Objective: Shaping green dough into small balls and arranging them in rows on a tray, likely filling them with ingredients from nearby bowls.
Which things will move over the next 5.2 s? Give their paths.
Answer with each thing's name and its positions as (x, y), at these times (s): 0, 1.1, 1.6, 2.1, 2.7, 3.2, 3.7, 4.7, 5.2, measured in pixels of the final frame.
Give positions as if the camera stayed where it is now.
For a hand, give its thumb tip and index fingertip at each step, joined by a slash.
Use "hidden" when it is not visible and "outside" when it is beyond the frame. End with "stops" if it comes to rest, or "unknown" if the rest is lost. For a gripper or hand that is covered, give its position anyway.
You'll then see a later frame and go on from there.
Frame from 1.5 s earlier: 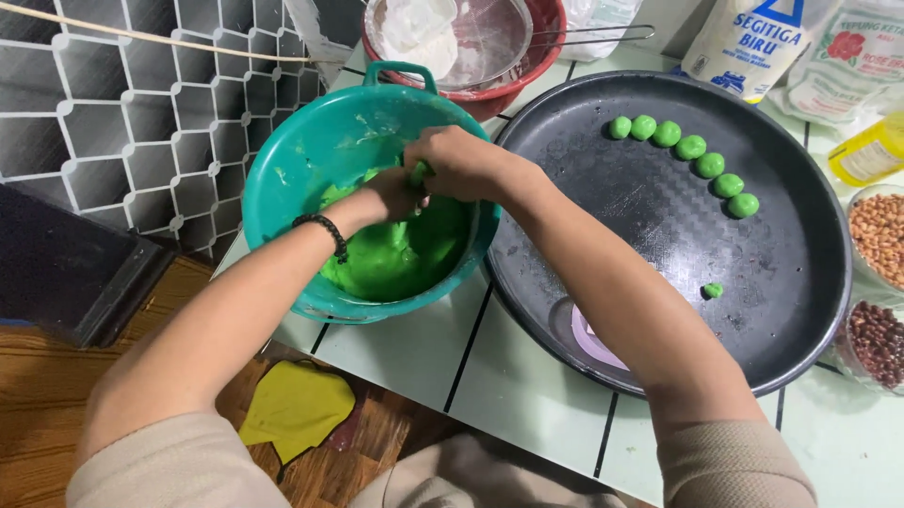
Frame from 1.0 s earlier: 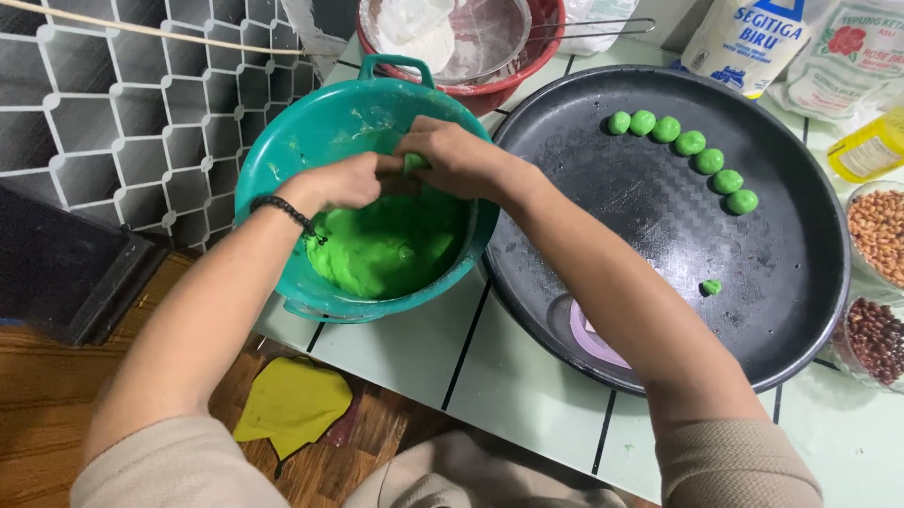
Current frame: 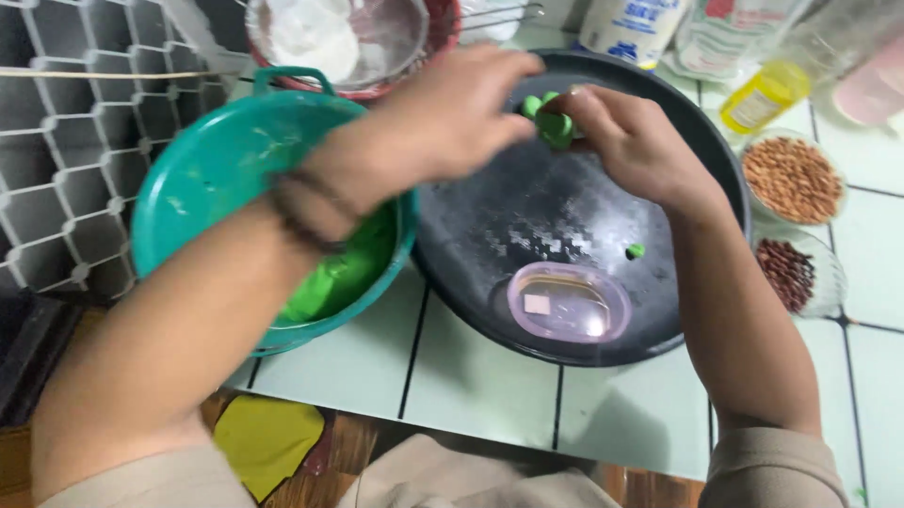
hand-sized piece of green dough: (555, 126) (611, 179) (599, 184) (598, 181) (604, 179) (607, 164) (624, 177) (601, 199) (602, 190)
left hand: (527, 128)/(530, 82) (605, 171)/(604, 178) (603, 173)/(597, 176) (599, 187)/(586, 181) (576, 169)/(571, 162) (556, 144)/(552, 142) (605, 176)/(610, 168) (610, 192)/(602, 182) (599, 177)/(599, 178)
right hand: (575, 91)/(542, 109) (617, 186)/(620, 161) (606, 189)/(608, 169) (605, 193)/(608, 169) (645, 190)/(643, 171) (665, 183)/(663, 160) (620, 190)/(628, 157) (616, 198)/(616, 188) (606, 199)/(613, 174)

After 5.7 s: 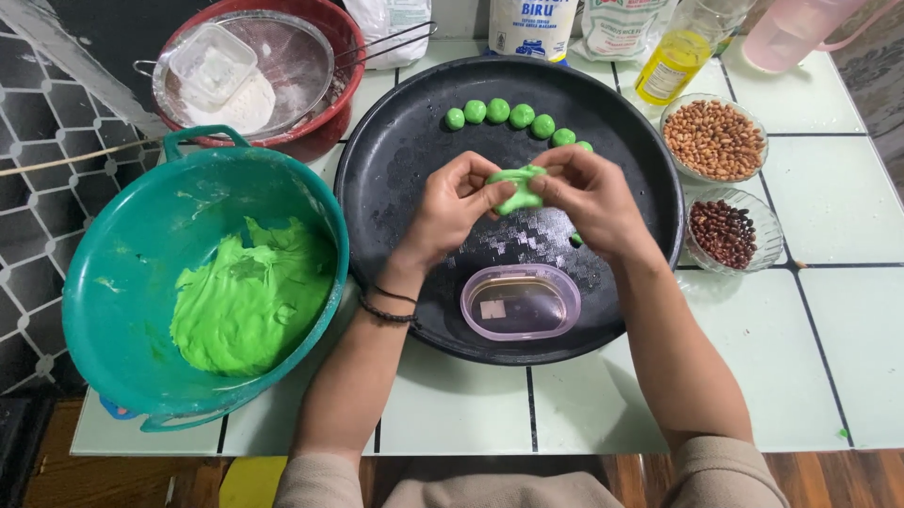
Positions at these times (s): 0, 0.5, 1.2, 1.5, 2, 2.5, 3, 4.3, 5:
hand-sized piece of green dough: (517, 189) (533, 198) (528, 192) (520, 195) (526, 188) (508, 194) (504, 194) (484, 185) (509, 174)
left hand: (517, 190)/(508, 180) (526, 201)/(515, 151) (525, 206)/(517, 166) (518, 199)/(512, 182) (507, 197)/(506, 155) (525, 199)/(520, 188) (518, 191)/(516, 192) (498, 181)/(505, 174) (511, 192)/(507, 155)
right hand: (527, 185)/(529, 166) (536, 182)/(533, 161) (548, 164)/(546, 145) (522, 197)/(526, 152) (547, 171)/(547, 148) (534, 188)/(532, 173) (523, 198)/(519, 180) (572, 243)/(577, 238) (516, 172)/(514, 149)

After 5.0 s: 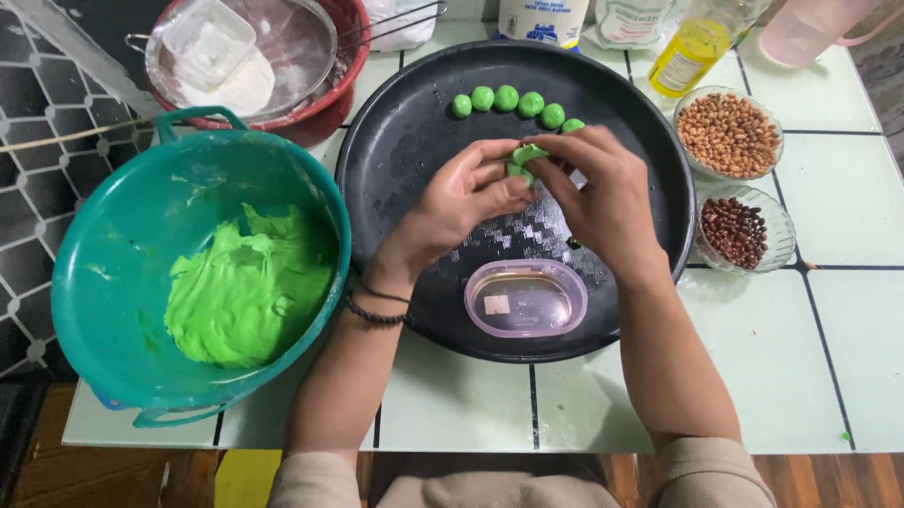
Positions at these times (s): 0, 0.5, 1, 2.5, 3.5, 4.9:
hand-sized piece of green dough: (523, 164) (523, 175) (495, 157) (517, 155) (519, 177) (509, 179)
left hand: (525, 183)/(521, 143) (524, 169)/(519, 170) (499, 165)/(494, 140) (504, 160)/(507, 133) (527, 183)/(522, 150) (510, 165)/(509, 160)
right hand: (531, 161)/(530, 138) (524, 194)/(532, 153) (543, 194)/(538, 157) (521, 158)/(520, 129) (536, 148)/(530, 139) (527, 171)/(519, 154)

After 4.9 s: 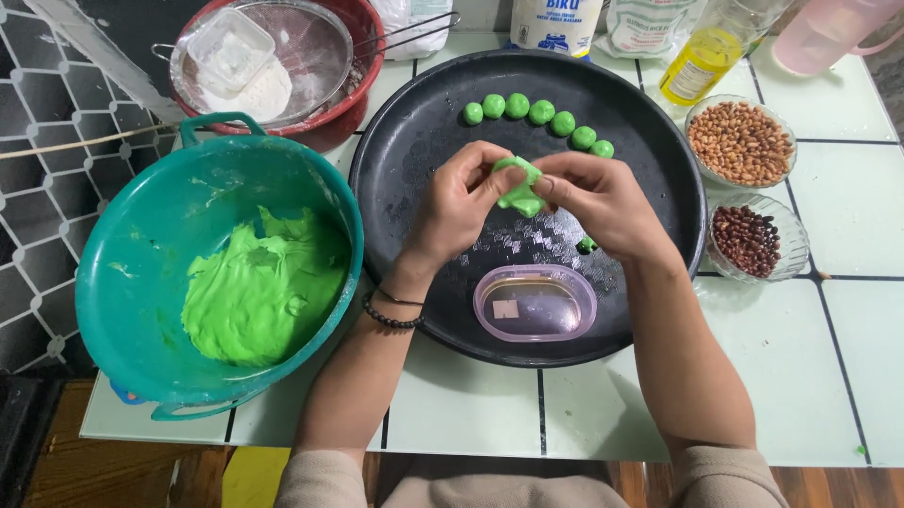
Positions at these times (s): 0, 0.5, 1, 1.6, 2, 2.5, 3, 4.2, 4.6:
hand-sized piece of green dough: (518, 186) (535, 177) (522, 180) (514, 189) (521, 194) (518, 184) (531, 172) (519, 196) (526, 191)
left hand: (519, 173)/(518, 168) (538, 206)/(528, 165) (518, 167)/(522, 170) (520, 173)/(518, 173) (525, 195)/(520, 177) (519, 169)/(517, 157) (526, 201)/(520, 165) (526, 185)/(523, 174) (527, 188)/(523, 167)
right hand: (535, 179)/(528, 162) (560, 157)/(552, 147) (531, 185)/(538, 164) (517, 192)/(521, 160) (539, 169)/(534, 169) (542, 173)/(526, 159) (566, 152)/(557, 146) (541, 194)/(528, 159) (551, 165)/(546, 159)

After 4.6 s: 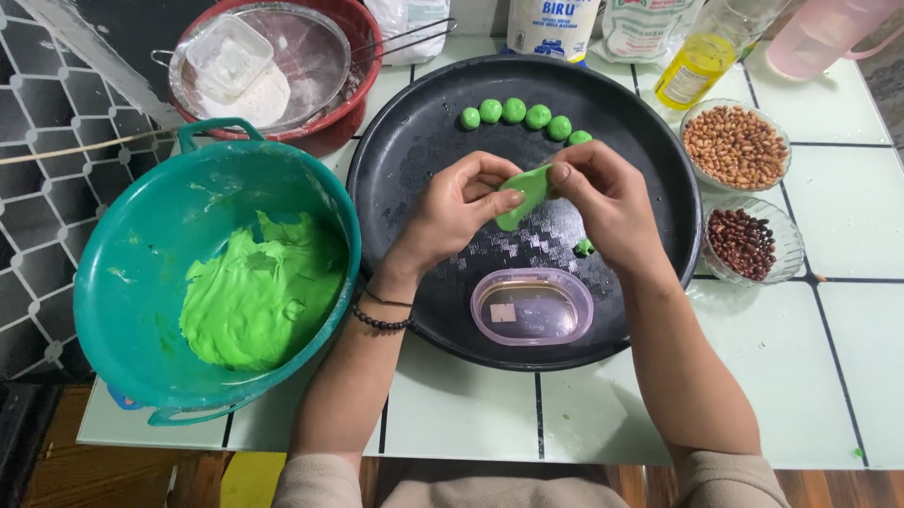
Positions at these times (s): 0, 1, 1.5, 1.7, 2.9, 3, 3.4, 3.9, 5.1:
hand-sized piece of green dough: (524, 195) (519, 203) (521, 205) (517, 205) (519, 200) (518, 204) (529, 188) (523, 179) (527, 220)
left hand: (525, 192)/(521, 172) (517, 183)/(523, 179) (519, 184)/(518, 169) (524, 187)/(523, 170) (514, 174)/(516, 167) (514, 175)/(517, 169) (509, 175)/(512, 161) (495, 158)/(500, 147) (535, 203)/(530, 176)
right hand: (548, 169)/(543, 163) (535, 183)/(529, 177) (536, 190)/(526, 167) (532, 188)/(525, 179) (545, 171)/(529, 166) (537, 177)/(530, 169) (565, 159)/(560, 151) (557, 167)/(554, 151) (537, 192)/(527, 164)

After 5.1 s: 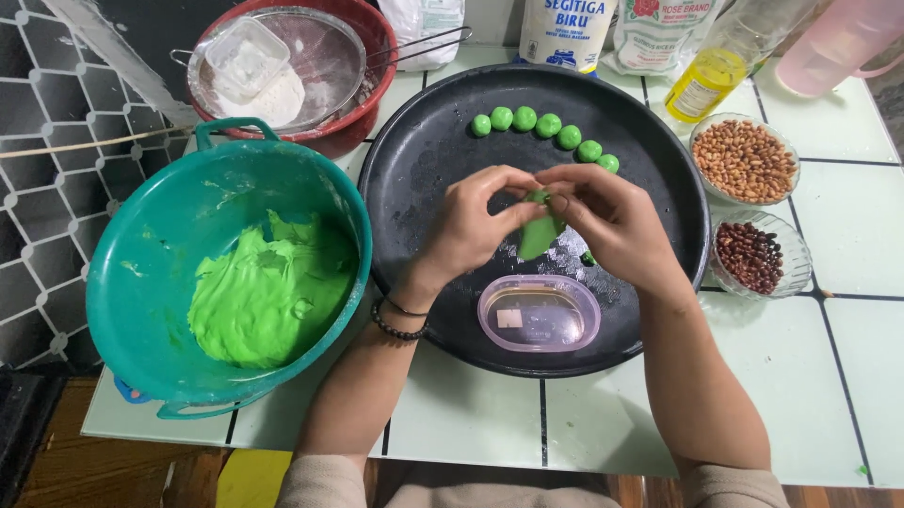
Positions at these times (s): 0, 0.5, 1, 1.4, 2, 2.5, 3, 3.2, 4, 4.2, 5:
hand-sized piece of green dough: (538, 226) (540, 205) (531, 208) (543, 210) (511, 186) (534, 200) (509, 231) (504, 229) (482, 239) (473, 239) (473, 239)
left hand: (547, 209)/(543, 183) (533, 197)/(533, 178) (534, 192)/(530, 198) (528, 197)/(533, 182) (515, 181)/(510, 166) (534, 207)/(537, 172) (529, 204)/(537, 160) (503, 215)/(511, 179) (480, 171)/(485, 156) (476, 167)/(486, 156) (462, 155)/(472, 144)
right hand: (549, 199)/(540, 171) (570, 180)/(563, 176) (547, 213)/(547, 203) (567, 181)/(563, 174) (538, 206)/(528, 184) (556, 193)/(554, 176) (536, 213)/(531, 210) (517, 210)/(517, 203) (506, 253)/(479, 241) (508, 214)/(484, 202) (504, 227)/(492, 226)

